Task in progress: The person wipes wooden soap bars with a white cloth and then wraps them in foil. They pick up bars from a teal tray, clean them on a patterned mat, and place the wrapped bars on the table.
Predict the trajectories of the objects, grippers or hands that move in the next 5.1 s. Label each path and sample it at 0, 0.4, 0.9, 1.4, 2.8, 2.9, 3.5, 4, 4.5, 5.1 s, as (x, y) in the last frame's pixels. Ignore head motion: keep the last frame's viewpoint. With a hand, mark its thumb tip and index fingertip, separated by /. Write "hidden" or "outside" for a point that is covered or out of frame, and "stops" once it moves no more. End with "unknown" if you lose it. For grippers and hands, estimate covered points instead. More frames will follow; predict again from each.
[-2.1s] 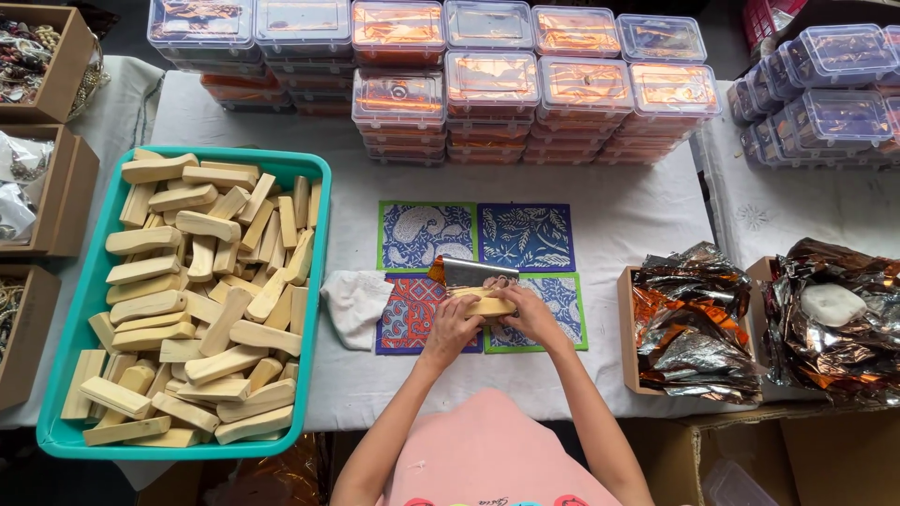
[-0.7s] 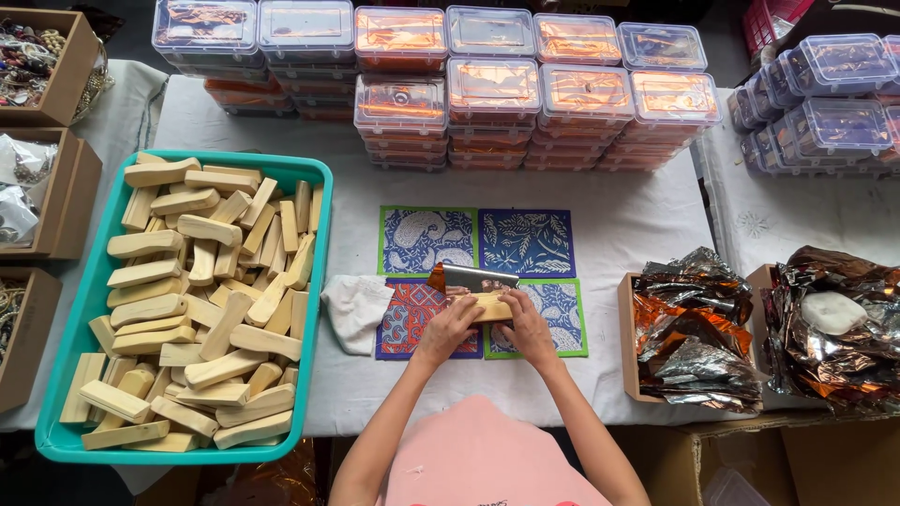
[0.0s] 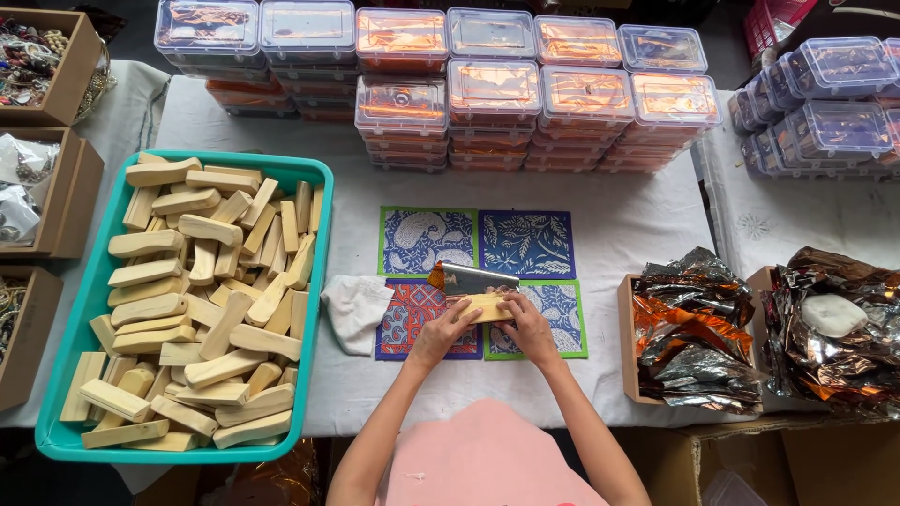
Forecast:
copper and silver foil sheet: (475, 281) (475, 292) (473, 286) (474, 289) (464, 273) (467, 272) (470, 284) (473, 264) stops
left hand: (468, 327)/(481, 307) (472, 322)/(478, 300) (473, 303)/(476, 287) (481, 319)/(474, 293) (482, 318)/(472, 293) (482, 318)/(472, 294) (484, 313)/(471, 290) (472, 278)/(469, 274) (481, 296)/(476, 268) (475, 295)/(472, 271)
right hand: (502, 327)/(501, 305) (497, 321)/(498, 297) (497, 309)/(497, 285) (500, 271)/(510, 263) (475, 281)/(477, 279) (485, 273)/(490, 267) (492, 314)/(494, 292) (488, 290)/(490, 273) (487, 288)/(490, 273) (499, 292)/(492, 268)

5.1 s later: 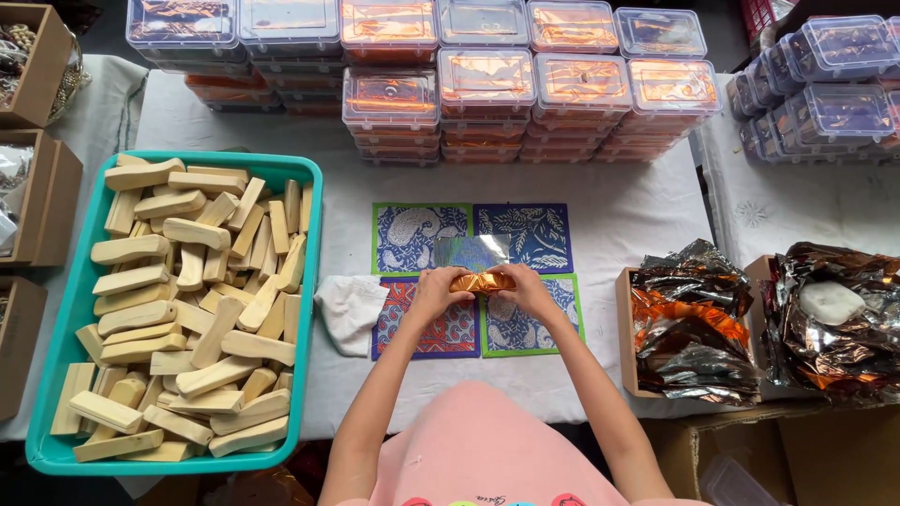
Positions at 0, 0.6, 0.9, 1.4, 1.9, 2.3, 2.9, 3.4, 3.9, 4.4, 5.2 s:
left hand: (473, 297)/(469, 272) (473, 282)/(463, 267) (470, 275)/(462, 264) (464, 269)/(456, 264) (471, 284)/(453, 261) (464, 291)/(454, 262) (461, 290)/(453, 258) (462, 292)/(453, 261) (461, 259)/(445, 229) (468, 292)/(459, 266) (446, 259)/(442, 250)
right hand: (497, 294)/(490, 270) (494, 286)/(494, 264) (493, 279)/(493, 257) (492, 273)/(492, 244) (494, 270)/(488, 252) (496, 244)/(493, 229) (487, 249)/(486, 243) (486, 265)/(482, 252) (493, 267)/(486, 260) (490, 268)/(493, 262) (481, 256)/(478, 246)

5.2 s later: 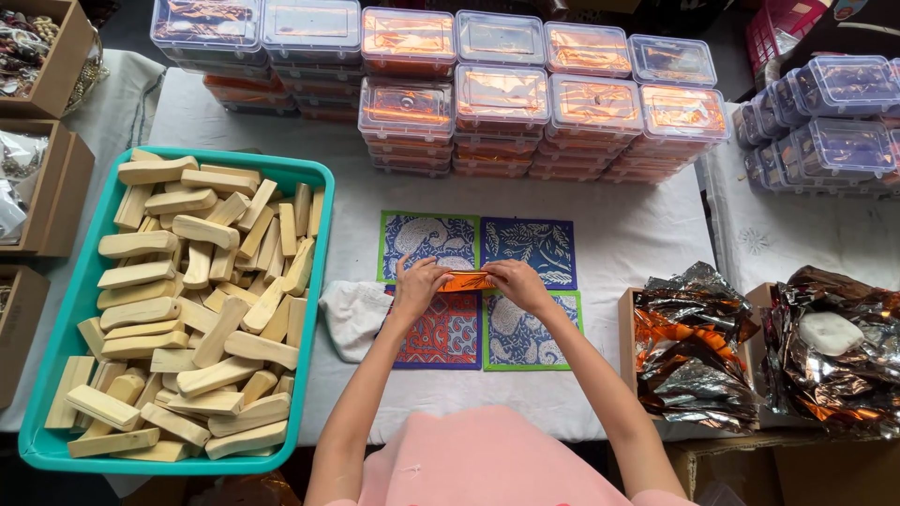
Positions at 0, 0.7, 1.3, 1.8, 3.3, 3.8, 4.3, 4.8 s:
copper and silver foil sheet: (464, 281) (431, 239) stops
white cloth: (353, 318) (353, 318) (353, 318) (347, 316) (494, 336) (491, 349) (504, 326) (517, 321)
left hand: (452, 278)/(448, 269) (409, 224)/(402, 229) (390, 218)/(385, 224) (383, 296)/(364, 276) (464, 337)/(475, 324) (474, 347)/(487, 347) (525, 391)/(528, 348) (329, 375)/(320, 361)
right hand: (487, 277)/(484, 267) (448, 215)/(445, 213) (450, 197)/(447, 199) (475, 244)/(493, 228) (523, 336)/(516, 326) (530, 353)/(513, 353) (529, 327)/(500, 316) (548, 314)/(519, 302)

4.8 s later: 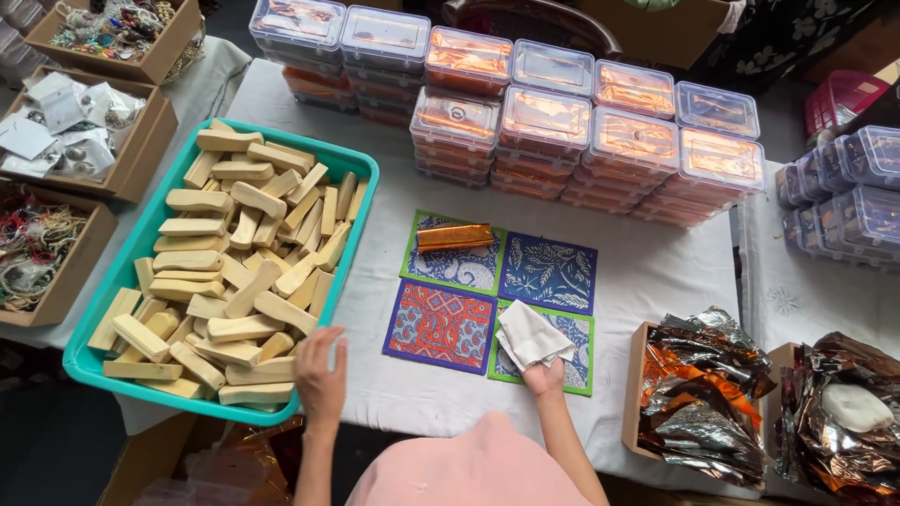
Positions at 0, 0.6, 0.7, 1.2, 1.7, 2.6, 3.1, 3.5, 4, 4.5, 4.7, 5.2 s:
white cloth: (532, 337) (530, 335) (532, 333) (532, 330) (532, 334) (569, 355) (580, 378) (523, 356) (527, 363) (513, 345) (482, 326) (475, 314)
pale wooden soap bar: (259, 200) (247, 171) (255, 192) (200, 190) (217, 204) (491, 296) (508, 326) (475, 310) (475, 310) (475, 310) hidden hidden
pale wooden soap bar: (198, 201) (198, 201) (198, 201) hidden hidden (500, 293) (525, 312) stops
left hand: (346, 342)/(340, 328) (264, 214)/(274, 188) (262, 205)/(266, 184) (206, 207)/(213, 176) (203, 204)/(207, 205) (494, 311)/(493, 289) (519, 347)/(515, 302) (492, 343)/(500, 326) (495, 357)/(490, 347) (490, 321)/(480, 325) (474, 298)/(443, 271) (451, 326)/(438, 306)
right hand: (562, 330)/(535, 313) (564, 327)/(534, 310) (563, 327)/(533, 311) (563, 321)/(531, 304) (566, 327)/(534, 310) (607, 360)/(579, 333) (624, 384)/(595, 353) (577, 342)/(531, 319) (571, 348)/(528, 333) (528, 355)/(532, 345) (507, 352)/(535, 329) (456, 318)/(457, 293)

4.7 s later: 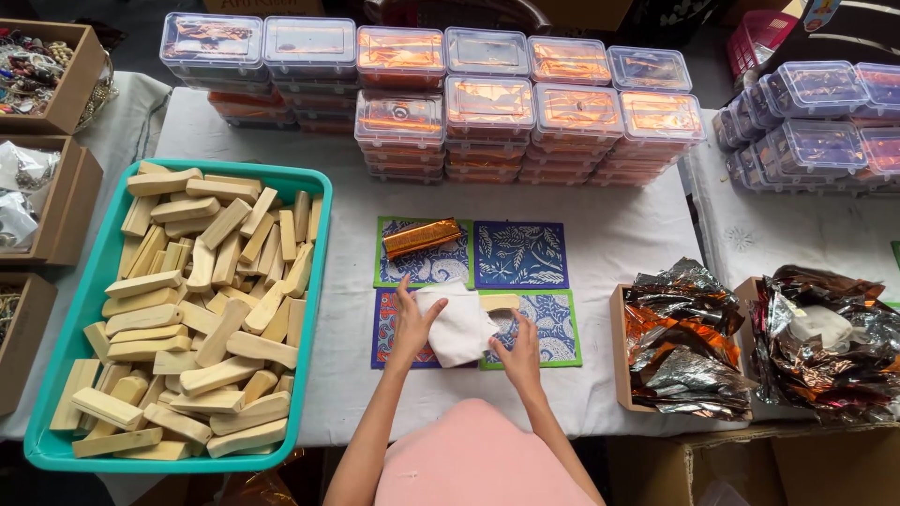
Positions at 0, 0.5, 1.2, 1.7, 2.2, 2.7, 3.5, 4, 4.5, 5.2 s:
white cloth: (457, 323) (447, 313) (450, 321) (460, 320) (472, 319) (483, 332) (515, 317) (486, 343) (505, 312) (489, 332)
pale wooden soap bar: hidden hidden hidden hidden (470, 334) (479, 311) (508, 348) (466, 319) (503, 343) (473, 306)
left hand: (444, 299)/(407, 277) (426, 331)/(409, 312) (424, 325)/(414, 313) (434, 343)/(428, 319) (464, 347)/(439, 305) (478, 348)/(466, 306) (505, 367)/(489, 326) (476, 342)/(444, 295) (500, 365)/(505, 349) (478, 330)/(441, 284)
right hand: (487, 344)/(509, 316) (429, 322)/(426, 297) (488, 344)/(477, 344) (438, 327)/(430, 302) (484, 303)/(472, 297) (492, 315)/(474, 308) (529, 312)/(517, 304) (494, 319)/(481, 317) (517, 305)/(498, 305) (497, 312)/(485, 310)

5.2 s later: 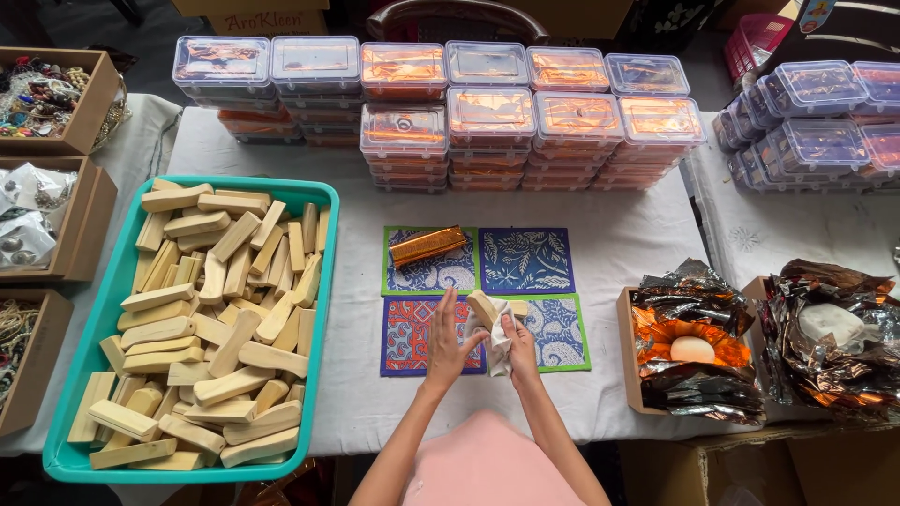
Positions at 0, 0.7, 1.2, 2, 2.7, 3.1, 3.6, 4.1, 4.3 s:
white cloth: (499, 337) (512, 329) (508, 337) (494, 336) (511, 311) (492, 331) (538, 322) (516, 317) (536, 298)
pale wooden soap bar: (484, 311) (510, 327) (488, 313) (488, 302) (515, 337) (495, 304) (519, 303) (482, 311) (482, 311)
pale wooden soap bar: (513, 308) (513, 308) (513, 308) (513, 308) (513, 308) (513, 308) (504, 299) (428, 309) (411, 311)
left hand: (489, 334)/(452, 289) (510, 353)/(481, 308) (486, 320)/(474, 292) (494, 340)/(445, 293) (520, 361)/(486, 303) (500, 342)/(460, 294) (490, 324)/(489, 300) (422, 335)/(411, 322) (412, 333)/(401, 323)
right hand: (508, 317)/(495, 315) (517, 321)/(502, 313) (515, 316)/(501, 318) (503, 321)/(495, 316) (531, 315)/(514, 312) (513, 318)/(498, 313) (546, 320)/(542, 314) (520, 310)/(519, 300) (563, 302)/(551, 292)

